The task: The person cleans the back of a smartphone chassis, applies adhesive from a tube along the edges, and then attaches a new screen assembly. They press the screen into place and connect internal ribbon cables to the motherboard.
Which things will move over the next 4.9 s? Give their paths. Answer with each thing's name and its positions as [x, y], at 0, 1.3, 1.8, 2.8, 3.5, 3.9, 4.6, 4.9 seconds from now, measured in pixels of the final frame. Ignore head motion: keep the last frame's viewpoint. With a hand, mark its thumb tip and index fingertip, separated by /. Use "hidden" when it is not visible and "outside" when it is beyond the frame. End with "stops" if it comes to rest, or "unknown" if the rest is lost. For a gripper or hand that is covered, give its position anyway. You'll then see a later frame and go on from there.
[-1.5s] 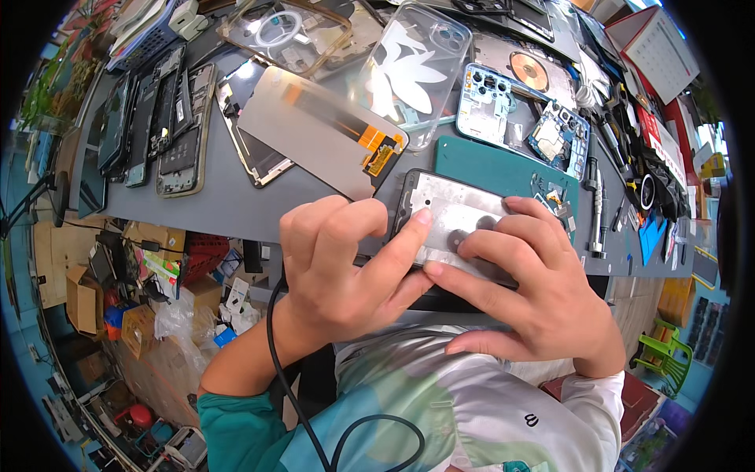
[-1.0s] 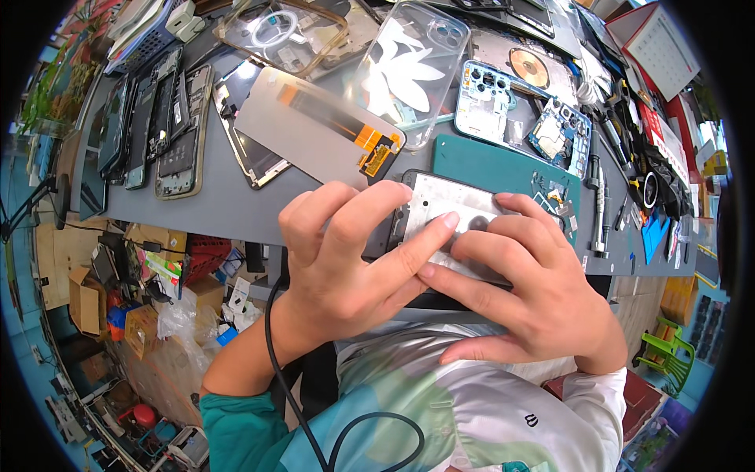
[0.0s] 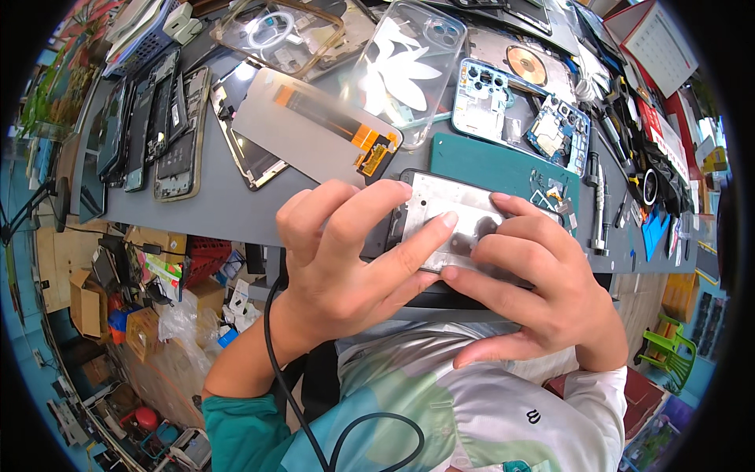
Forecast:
right hand: [457, 357]/[448, 275] [459, 362]/[449, 277] [458, 373]/[452, 275] [473, 376]/[473, 282] stops

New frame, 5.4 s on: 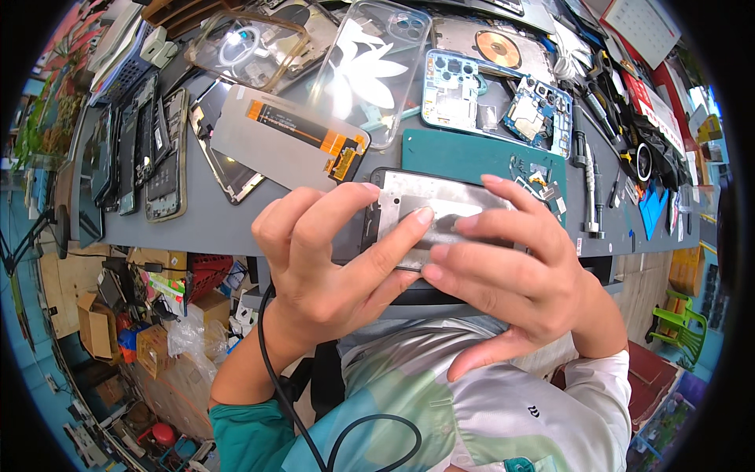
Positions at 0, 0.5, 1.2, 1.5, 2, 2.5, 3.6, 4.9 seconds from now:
silver phone chassis with black rim: [454, 224] [457, 226] [455, 227] [457, 224] [453, 225] [452, 225] [431, 233] [432, 231]
left hand: [407, 265]/[412, 220] [407, 267]/[412, 220] [413, 269]/[418, 227] [433, 274]/[446, 258] [430, 277]/[450, 264] [402, 274]/[420, 259] [405, 249]/[385, 154] [400, 246]/[387, 156]
right hand: [455, 372]/[452, 278] [490, 372]/[487, 348] [513, 290]/[530, 264] [516, 197]/[534, 176] [438, 175]/[456, 155] [450, 192]/[449, 167] [418, 367]/[392, 268] [426, 367]/[393, 269]

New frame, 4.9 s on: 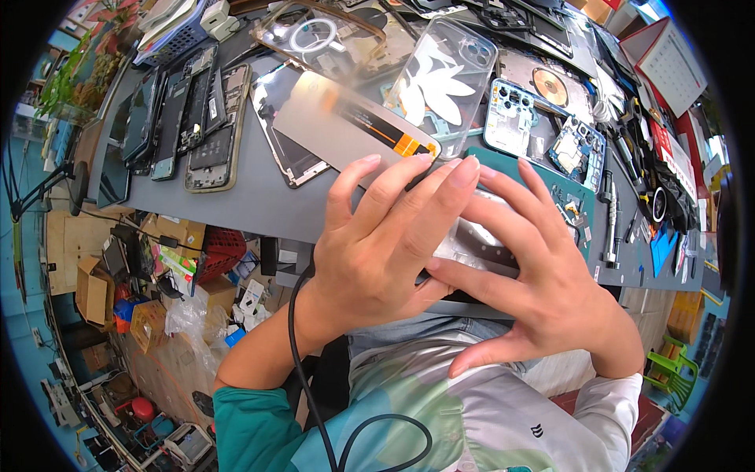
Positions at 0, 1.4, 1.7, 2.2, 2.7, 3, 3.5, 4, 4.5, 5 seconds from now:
silver phone chassis with black rim: [484, 240] [484, 240] [486, 240] [486, 239] [489, 239] [491, 238] [497, 239] [505, 240] [503, 240] [515, 242]
right hand: [457, 368]/[443, 271] [451, 370]/[435, 271] [461, 373]/[445, 267] [459, 379]/[444, 267] [459, 376]/[448, 271] [468, 382]/[460, 270] [478, 318]/[488, 266] [452, 406]/[443, 370] [468, 399]/[462, 350] [468, 348]/[472, 276]

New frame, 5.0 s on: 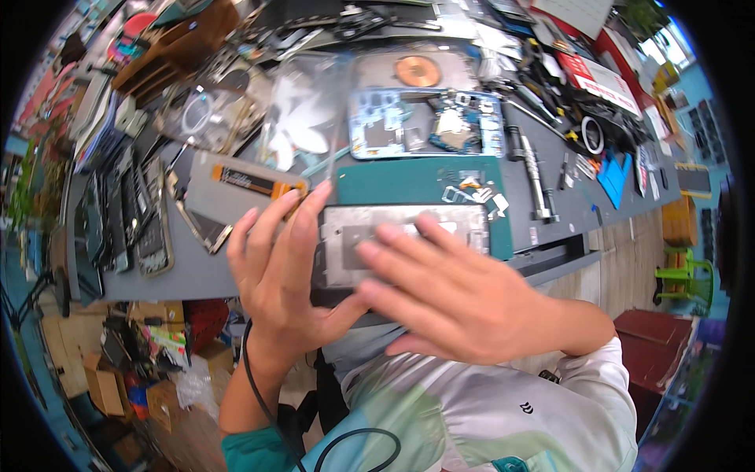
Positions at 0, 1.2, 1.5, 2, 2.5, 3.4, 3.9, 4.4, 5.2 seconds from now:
left hand: [378, 283]/[320, 201] [391, 293]/[399, 270] [391, 293]/[398, 268] [389, 290]/[396, 270] [316, 309]/[313, 294] [297, 295]/[273, 276] [274, 311]/[267, 263] [291, 318]/[286, 273] [369, 336]/[357, 301]
right hand: [401, 352]/[369, 288] [474, 338]/[502, 256] [486, 338]/[499, 277] [444, 368]/[434, 340] [463, 310]/[477, 282] [513, 256]/[514, 236] [490, 266]/[510, 252] [629, 174]/[646, 172] [687, 214]/[693, 184]

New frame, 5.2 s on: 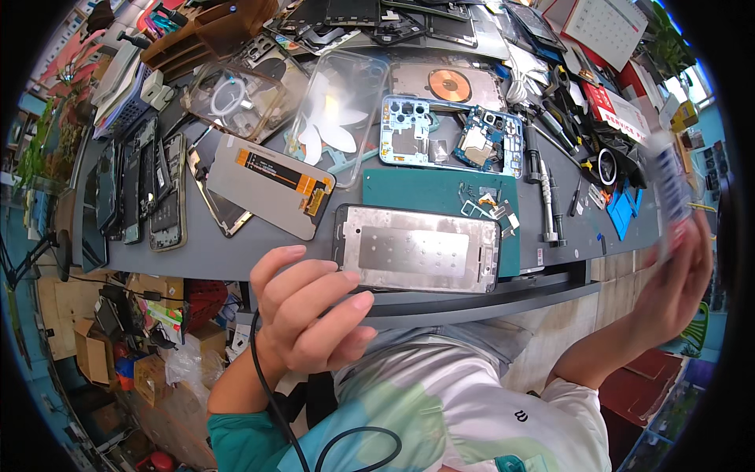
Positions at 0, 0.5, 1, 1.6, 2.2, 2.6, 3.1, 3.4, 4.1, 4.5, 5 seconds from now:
white, blue and red adhesive tube: [670, 189] [444, 359] [526, 296] [478, 270] [376, 214] [376, 213] [373, 211] [373, 210] [376, 205] [386, 203] [386, 202]
left hand: [374, 331]/[368, 298] [394, 381]/[375, 332] [331, 325]/[333, 310] [411, 318]/[383, 343] [426, 300]/[378, 328] stops
right hand: [686, 248]/[695, 220] [535, 426]/[493, 308] [565, 299]/[528, 256] [505, 288]/[488, 205] [410, 209]/[406, 185] [410, 213]/[406, 188] [406, 210]/[402, 188] [407, 206]/[400, 187] [408, 197]/[401, 179] [413, 197]/[410, 177] [412, 194]/[409, 174]

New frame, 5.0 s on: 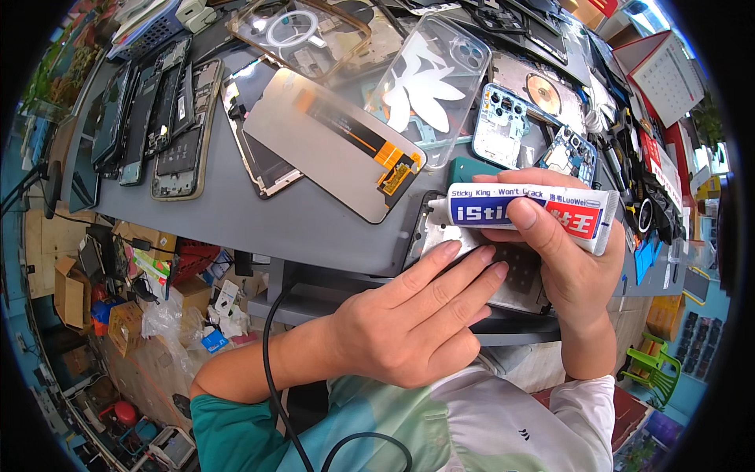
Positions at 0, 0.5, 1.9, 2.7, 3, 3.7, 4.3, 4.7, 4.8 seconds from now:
white, blue and red adhesive tube: [524, 212] [524, 209] [531, 206] [543, 210] [550, 212] [566, 223] [581, 234] [590, 240] [592, 242]
right hand: [518, 203]/[504, 177] [517, 201]/[505, 175] [526, 196]/[512, 167] [538, 201]/[528, 172] [546, 201]/[535, 171] [568, 210]/[554, 181] [582, 221]/[570, 194] [591, 229]/[580, 202] [594, 229]/[582, 204]

